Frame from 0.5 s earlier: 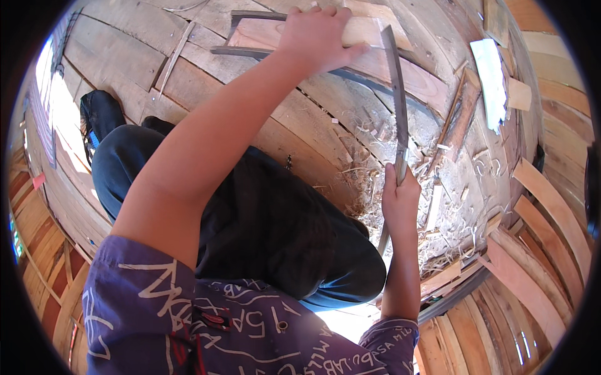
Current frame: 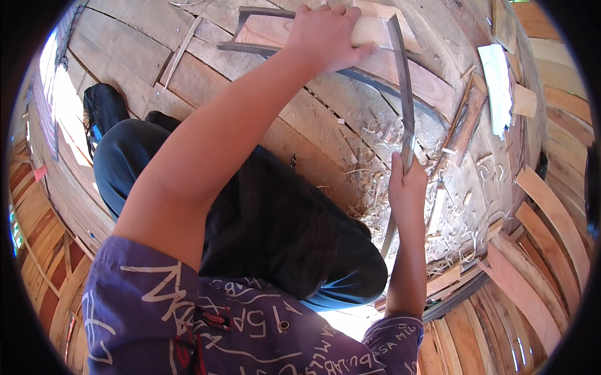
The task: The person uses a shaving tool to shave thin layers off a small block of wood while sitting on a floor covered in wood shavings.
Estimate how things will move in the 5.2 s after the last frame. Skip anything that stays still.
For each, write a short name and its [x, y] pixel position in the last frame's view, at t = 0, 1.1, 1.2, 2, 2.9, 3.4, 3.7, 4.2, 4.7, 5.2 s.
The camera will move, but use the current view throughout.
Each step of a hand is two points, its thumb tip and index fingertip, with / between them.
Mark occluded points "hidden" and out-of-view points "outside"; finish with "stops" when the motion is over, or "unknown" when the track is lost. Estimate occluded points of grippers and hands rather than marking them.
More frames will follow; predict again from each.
long-handled hand saw: [408, 131] [412, 142] [413, 146] [409, 108] [412, 167] [442, 158] [403, 150] [392, 145] [391, 136] [392, 136]
small pale wood block: [355, 30] [357, 31] [358, 31] [359, 31] [361, 28] [355, 9] [287, 62] [281, 90] [276, 101] [275, 106]
left hand: [370, 47]/[351, 17] [371, 46]/[350, 14] [372, 47]/[351, 14] [372, 45]/[350, 14] [378, 48]/[358, 18] [348, 25]/outside [280, 91]/[277, 30] [293, 124]/[300, 76] [283, 122]/[302, 97] [286, 125]/[302, 106]
right hand: [394, 150]/[395, 155] [399, 159]/[398, 167] [399, 167]/[398, 175] [397, 129]/[397, 139] [398, 190]/[399, 196] [421, 183]/[422, 190] [395, 194]/[398, 200] [386, 172]/[389, 180] [387, 168]/[389, 176] [384, 168]/[389, 174]

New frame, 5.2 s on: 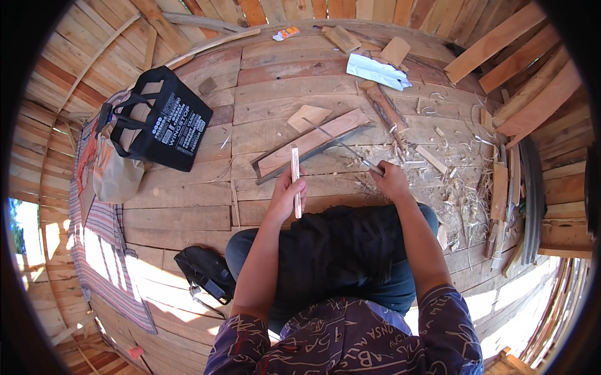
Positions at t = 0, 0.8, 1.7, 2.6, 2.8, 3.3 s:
long-handled hand saw: [358, 156] [356, 153] [346, 148] stops
small pale wood block: [296, 178] [301, 166] [303, 147] stops
left hand: [304, 179]/[305, 172] [312, 180]/[291, 167] [306, 158]/[294, 139] [308, 149]/[286, 141] stops
right hand: [371, 171]/[377, 172] [370, 168]/[377, 170] [359, 162]/[367, 166] [352, 162]/[360, 163] stops

